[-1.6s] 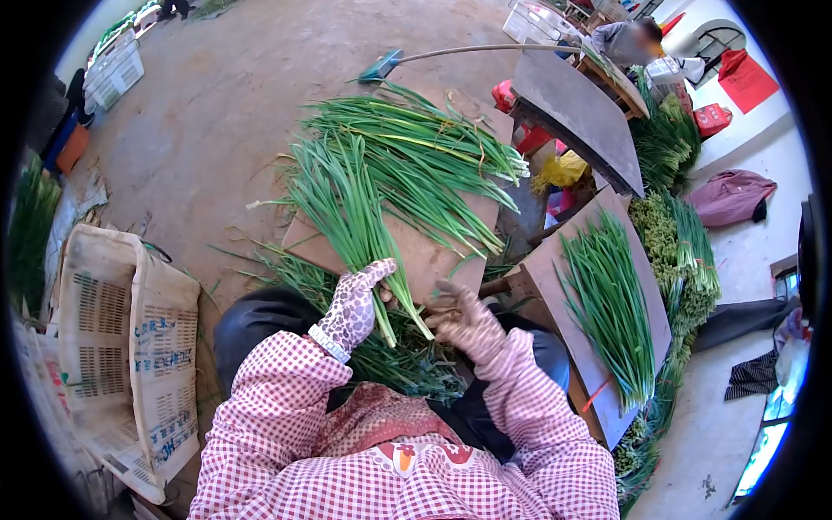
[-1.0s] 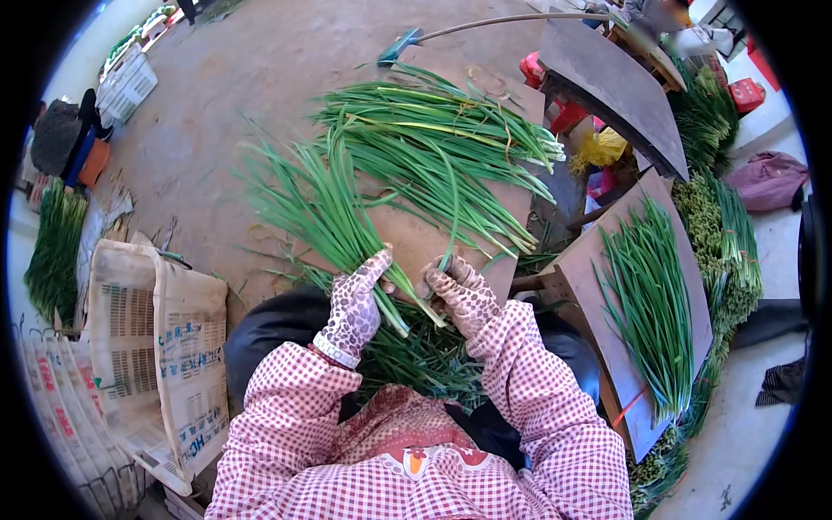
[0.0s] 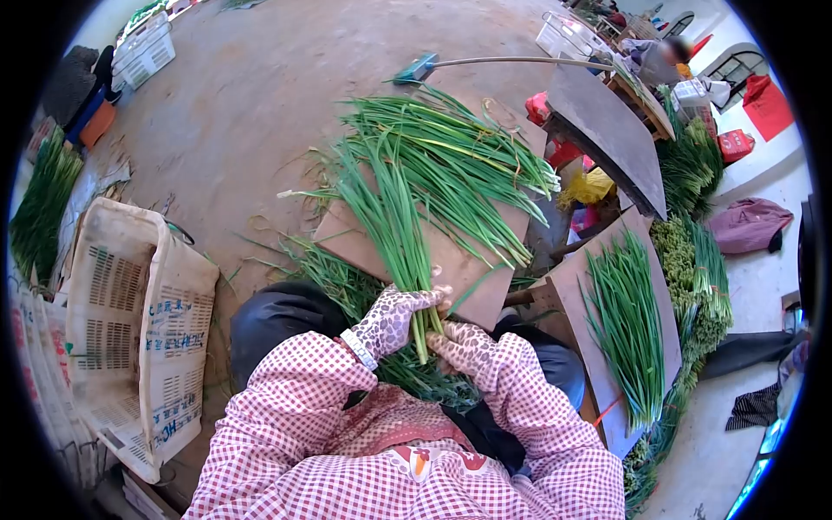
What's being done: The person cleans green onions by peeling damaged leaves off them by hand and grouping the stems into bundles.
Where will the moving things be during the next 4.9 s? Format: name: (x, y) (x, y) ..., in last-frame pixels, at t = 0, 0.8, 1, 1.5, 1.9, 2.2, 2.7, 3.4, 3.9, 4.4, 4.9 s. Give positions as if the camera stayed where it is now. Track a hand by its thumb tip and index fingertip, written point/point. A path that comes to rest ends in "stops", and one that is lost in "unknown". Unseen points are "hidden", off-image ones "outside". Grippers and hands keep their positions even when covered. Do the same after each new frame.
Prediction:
bunch of green onions: (397, 234) (414, 236) (391, 223) (367, 212) (385, 215) (406, 226) (323, 208) (353, 196) (333, 231) (385, 232) (393, 226)
handful of unpeeled green onions: (462, 208) (462, 208) (462, 208) (462, 208) (462, 208) (462, 208) (462, 208) (469, 191) (495, 186) (414, 240) (424, 249)
left hand: (438, 292)/(440, 277) (439, 310)/(447, 291) (419, 284)/(421, 258) (401, 237)/(415, 232) (429, 261)/(439, 258) (442, 280)/(444, 288) (357, 214)/(359, 216) (389, 219)/(393, 210) (393, 243)/(403, 235) (425, 273)/(441, 260) (430, 277)/(441, 278)
right hand: (431, 336)/(429, 335) (517, 182)/(516, 180) (578, 200)/(569, 201) (505, 255)/(511, 248) (492, 279)/(484, 290) (451, 311)/(452, 307) (453, 315)/(452, 314) (522, 232)/(527, 226) (537, 259)/(528, 265) (458, 345)/(441, 344) (438, 311)/(444, 295)

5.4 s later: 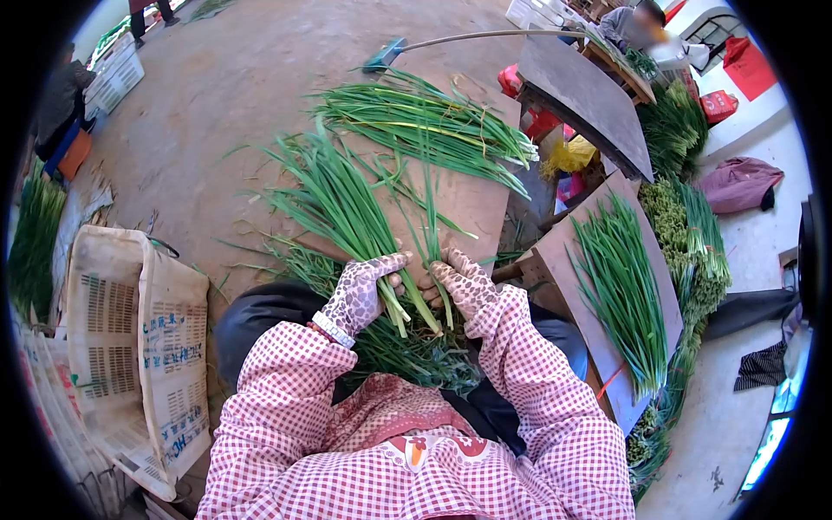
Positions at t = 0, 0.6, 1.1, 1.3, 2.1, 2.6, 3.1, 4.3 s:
bunch of green onions: (348, 214) (319, 202) (302, 195) (353, 188) (323, 195) (353, 220) (347, 203) (309, 179)
handful of unpeeled green onions: (374, 231) (349, 216) (338, 211) (370, 215) (357, 213) (398, 207) (411, 206) hidden
left hand: (399, 254)/(402, 244) (362, 229)/(367, 213) (359, 230)/(362, 213) (380, 255)/(389, 235) (375, 236)/(382, 217) (411, 270)/(413, 256) (401, 262)/(395, 249) (349, 196)/(354, 191)
right hand: (435, 265)/(427, 257) (416, 299)/(418, 281) (462, 329)/(464, 305) (433, 273)/(413, 292) (453, 327)/(458, 312) (449, 295)/(434, 308) (454, 285)/(439, 302) (461, 229)/(461, 220)

